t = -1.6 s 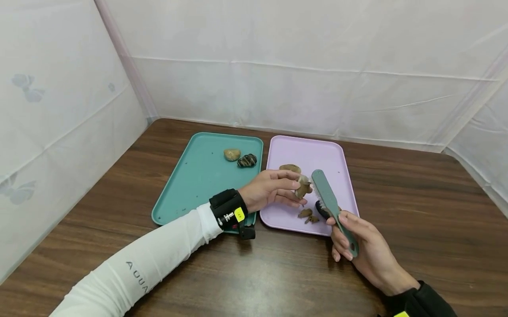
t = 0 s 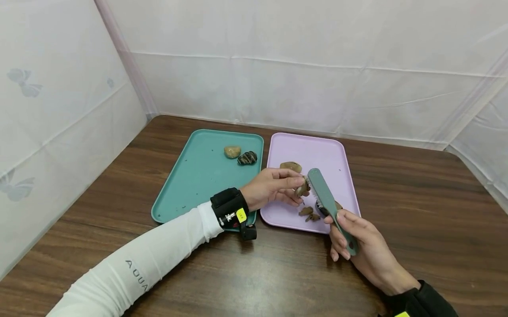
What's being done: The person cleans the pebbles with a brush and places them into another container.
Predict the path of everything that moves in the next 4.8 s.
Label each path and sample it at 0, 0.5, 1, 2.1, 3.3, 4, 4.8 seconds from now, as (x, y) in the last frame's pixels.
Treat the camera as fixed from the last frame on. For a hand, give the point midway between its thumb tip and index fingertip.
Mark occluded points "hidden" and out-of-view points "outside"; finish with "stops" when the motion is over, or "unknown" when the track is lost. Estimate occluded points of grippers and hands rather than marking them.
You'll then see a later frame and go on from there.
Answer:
whitish-gray pebble: (302, 187) (300, 178) (300, 179) (301, 182) (295, 170) (297, 173) (293, 167)
left hand: (297, 181) (294, 174) (293, 175) (294, 177) (289, 169) (291, 170) (286, 164)

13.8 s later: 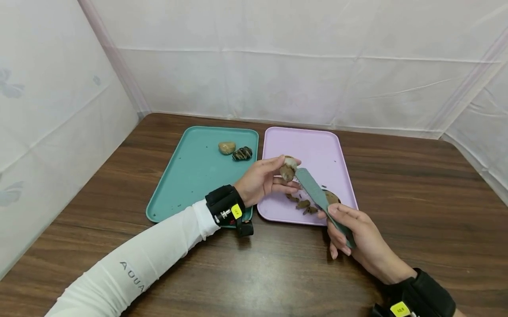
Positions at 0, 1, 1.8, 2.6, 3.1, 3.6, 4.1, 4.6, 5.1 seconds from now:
whitish-gray pebble: (289, 169) (290, 171) (291, 173) (289, 169) (290, 168) (291, 169) (294, 173) (297, 174) (300, 173)

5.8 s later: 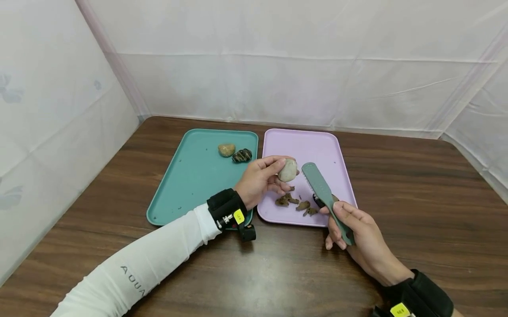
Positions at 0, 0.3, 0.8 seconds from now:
gray-green cleaning brush: (326, 200) (329, 200) (351, 189)
whitish-gray pebble: (287, 170) (285, 166) (267, 149)
left hand: (283, 161) (279, 156) (261, 139)
right hand: (323, 211) (325, 211) (347, 199)

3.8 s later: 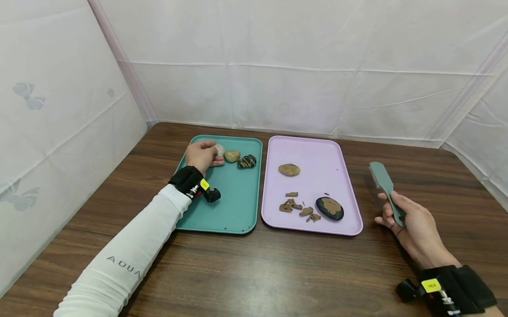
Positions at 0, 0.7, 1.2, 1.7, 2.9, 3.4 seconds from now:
left hand: (209, 145) (210, 146) (209, 144) (210, 143) (228, 141) (244, 142)

